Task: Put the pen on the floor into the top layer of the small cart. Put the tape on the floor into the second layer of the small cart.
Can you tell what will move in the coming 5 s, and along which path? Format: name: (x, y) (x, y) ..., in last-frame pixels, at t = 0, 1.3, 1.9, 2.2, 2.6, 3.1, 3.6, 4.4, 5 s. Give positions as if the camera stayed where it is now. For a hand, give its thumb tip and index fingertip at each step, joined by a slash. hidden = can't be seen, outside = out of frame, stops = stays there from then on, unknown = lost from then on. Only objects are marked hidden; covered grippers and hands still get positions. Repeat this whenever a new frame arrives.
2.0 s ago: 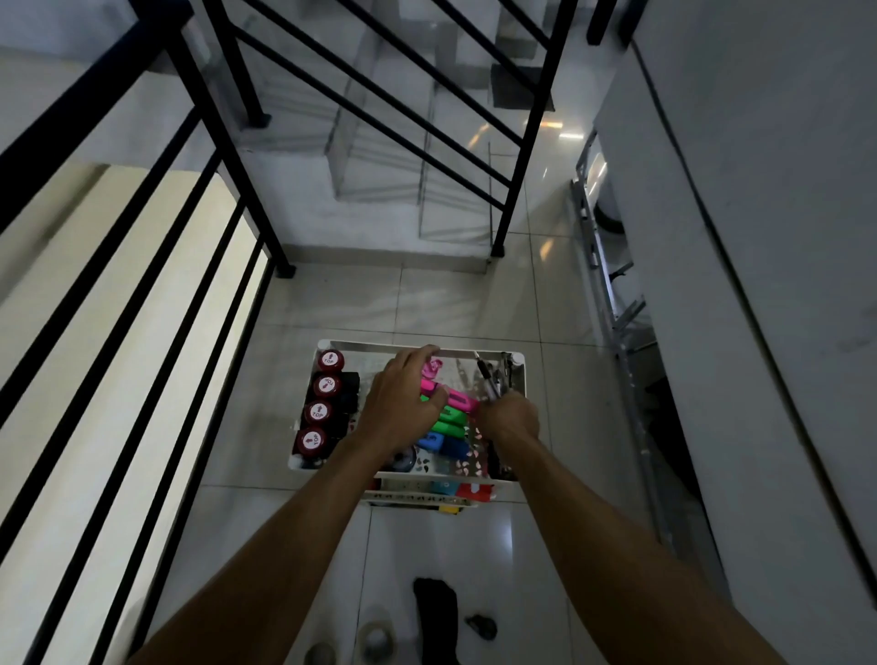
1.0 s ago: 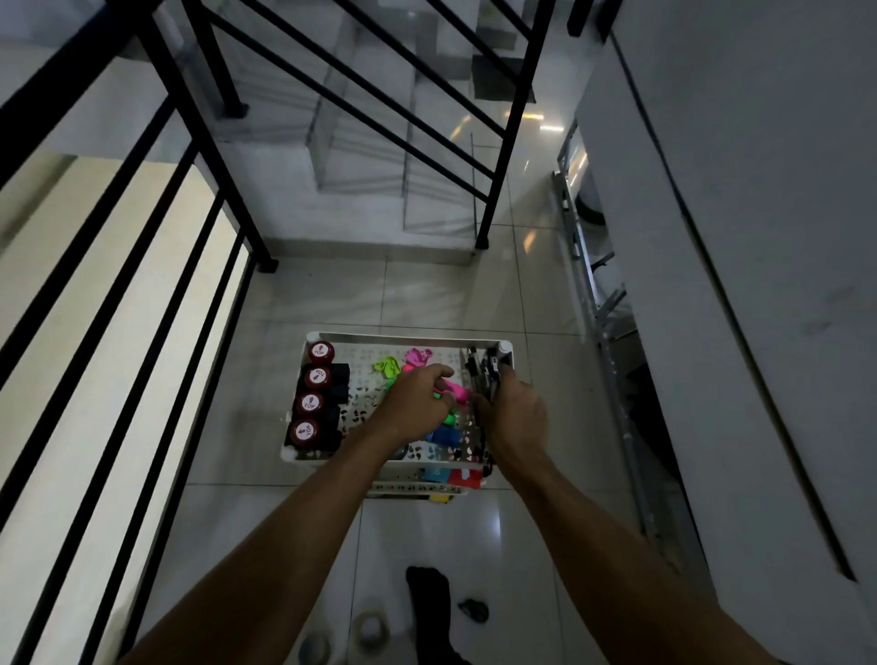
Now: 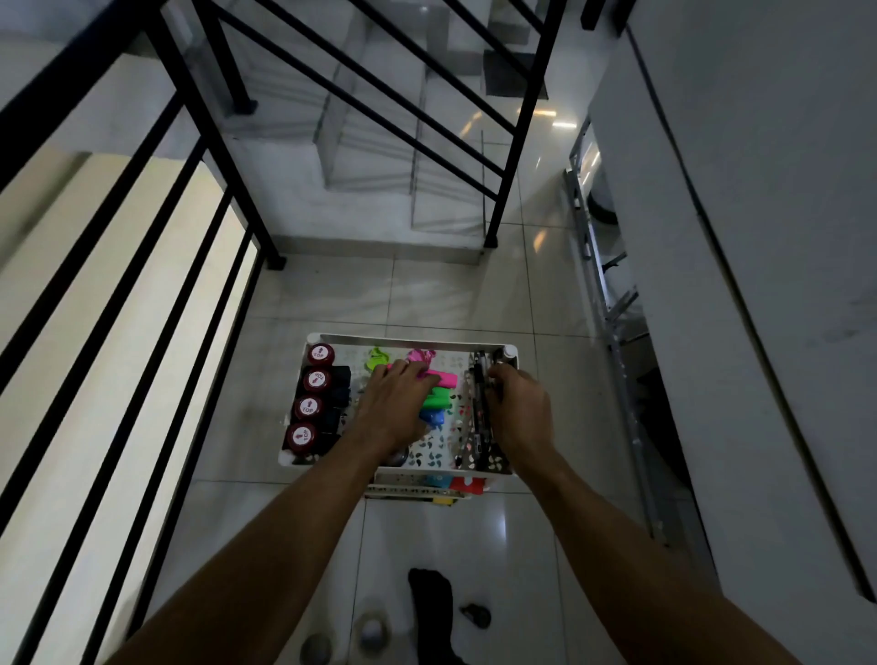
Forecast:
bunch of pens: (484, 388) (481, 421) (481, 421) (481, 421) hidden hidden hidden hidden hidden
bunch of colored highlighters: (437, 396) (410, 410) (410, 410) (410, 410) hidden hidden hidden hidden hidden
small clear tape roll: (315, 650) (315, 650) (315, 650) (316, 650) (316, 649) (317, 649) (323, 629) (355, 566) (375, 451)
clear tape roll: (371, 633) (371, 633) (371, 633) (371, 633) (371, 633) (372, 633) (384, 612) (421, 533) (410, 467)
left hand: (429, 425)/(438, 372) outside outside outside outside outside/(322, 650) (324, 655)/(328, 638) (350, 602)/(359, 579) (372, 478)/(376, 462)
right hand: (490, 386)/(489, 378) outside outside outside outside outside/(369, 648) (381, 650)/(377, 633) (413, 584)/(415, 561) (410, 497)/(401, 476)

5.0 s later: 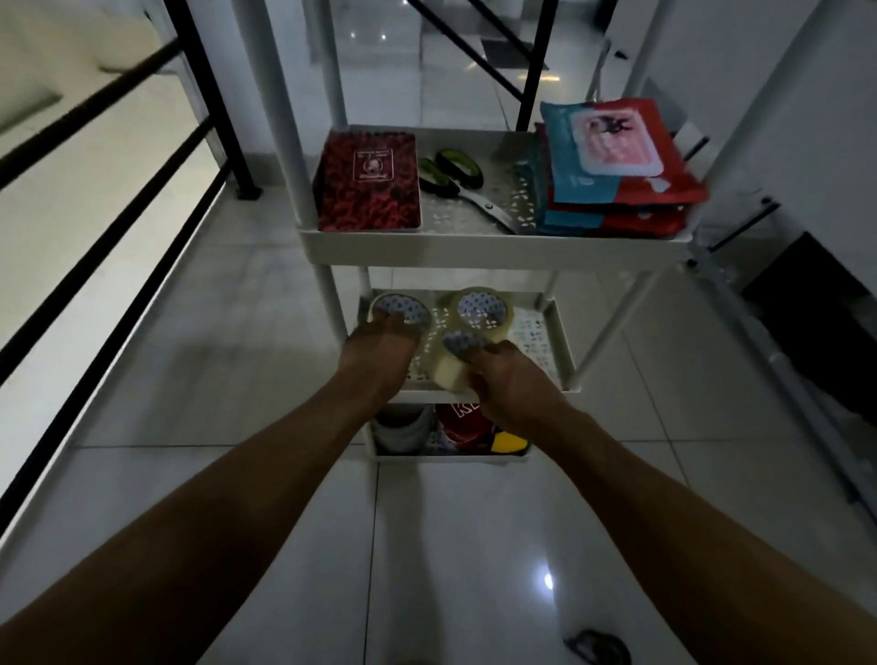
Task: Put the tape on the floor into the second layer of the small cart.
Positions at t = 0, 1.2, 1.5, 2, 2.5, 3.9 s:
clear tape roll: (459, 358) (428, 356) (419, 359) stops
left hand: (398, 351)/(403, 330) (407, 401)/(423, 344) (335, 602)/(325, 492) outside/(314, 590) outside outside
right hand: (473, 379)/(454, 343) (453, 413)/(447, 366) (477, 571)/(500, 466) outside/(465, 587) outside outside

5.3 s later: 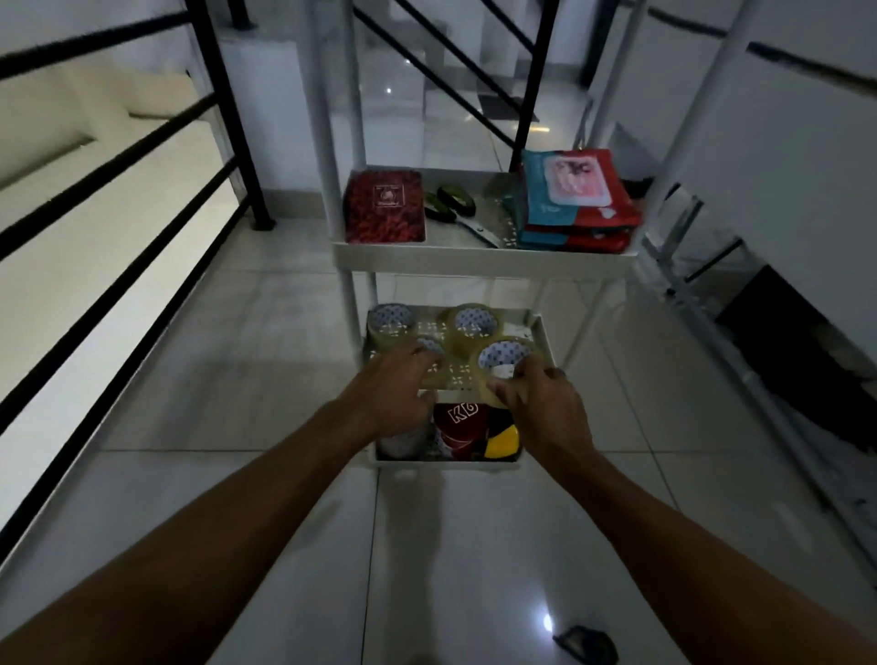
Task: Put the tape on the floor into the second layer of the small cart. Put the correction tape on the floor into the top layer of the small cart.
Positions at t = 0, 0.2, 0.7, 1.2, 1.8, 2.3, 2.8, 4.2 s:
left hand: (432, 395)/(440, 357) (441, 373)/(444, 337) (475, 366)/(484, 328) (465, 356)/(464, 337) (450, 379)/(452, 345) (368, 566)/(350, 445) outside/(438, 547) outside
right hand: (493, 381)/(518, 376) (498, 372)/(520, 362) (511, 382)/(512, 357) (518, 375)/(519, 366) (495, 389)/(502, 350) (463, 529)/(503, 434) outside/(584, 559) outside

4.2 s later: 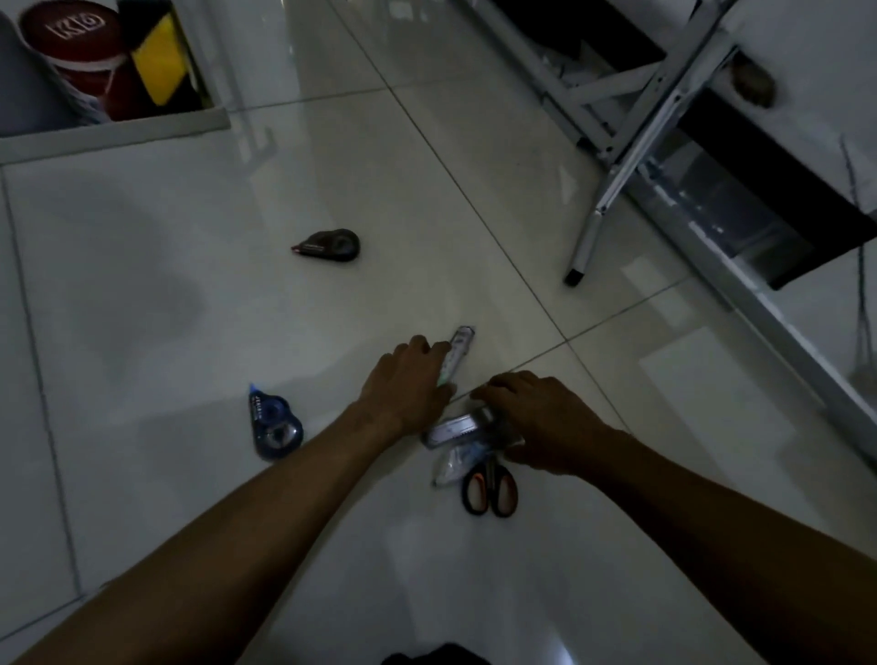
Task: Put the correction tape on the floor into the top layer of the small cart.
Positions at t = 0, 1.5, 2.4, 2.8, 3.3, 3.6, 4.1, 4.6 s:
green packaged cutter: (455, 352) (209, 162) hidden hidden hidden hidden hidden hidden
blue packaged cutter: (463, 432) (320, 208) hidden hidden hidden hidden hidden hidden
left hand: (456, 383)/(446, 346) (210, 216)/(193, 195) unknown
right hand: (499, 447)/(473, 392) (329, 255)/(342, 236) unknown

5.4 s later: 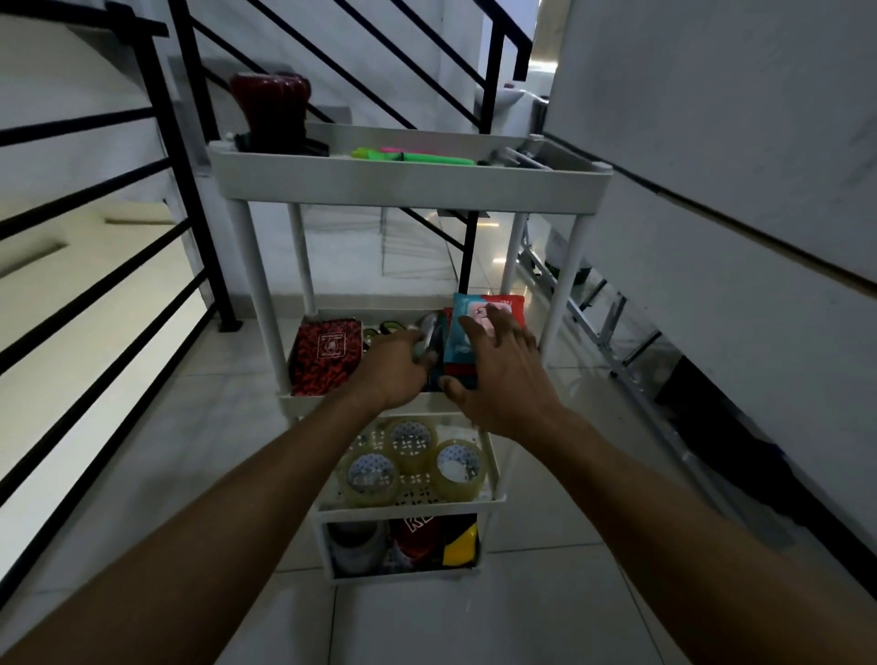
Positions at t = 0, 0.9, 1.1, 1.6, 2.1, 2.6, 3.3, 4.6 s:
blue correction tape: outside outside outside outside outside outside outside (368, 646)
black correction tape: outside outside outside outside outside outside outside (481, 601)
left hand: (431, 352)/(429, 341) outside/(307, 497) outside/(360, 577) outside outside outside outside (384, 646)/(379, 602)
right hand: (440, 377)/(467, 307) outside/(566, 514) outside/(552, 602) outside outside outside outside (464, 663)/(483, 620)

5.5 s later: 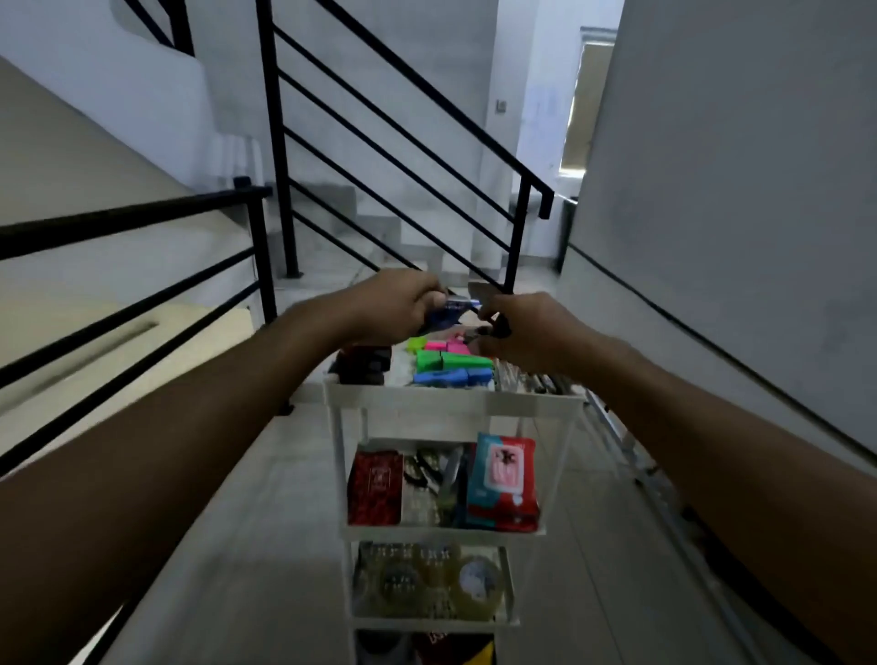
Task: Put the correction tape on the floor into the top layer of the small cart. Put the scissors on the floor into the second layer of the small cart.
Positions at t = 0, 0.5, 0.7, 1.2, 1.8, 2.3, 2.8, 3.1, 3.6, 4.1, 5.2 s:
blue correction tape: (447, 314) (417, 333) (411, 335) (419, 367) (413, 377) hidden hidden hidden hidden hidden hidden
black correction tape: (493, 325) (462, 362) (450, 364) (473, 366) (479, 368) hidden hidden hidden hidden hidden hidden
left hand: (440, 294)/(440, 304) (427, 313)/(424, 323) (421, 314)/(419, 323) (426, 350)/(430, 355) (432, 374)/(435, 365) (431, 396)/(437, 336) outside/(332, 584) outside/(371, 623) outside outside outside
right hand: (471, 346)/(478, 320) (437, 370)/(445, 370) (423, 371)/(440, 372) (457, 384)/(460, 365) (464, 382)/(462, 358) (466, 398)/(480, 335) outside/(504, 588) outside/(512, 629) outside outside outside

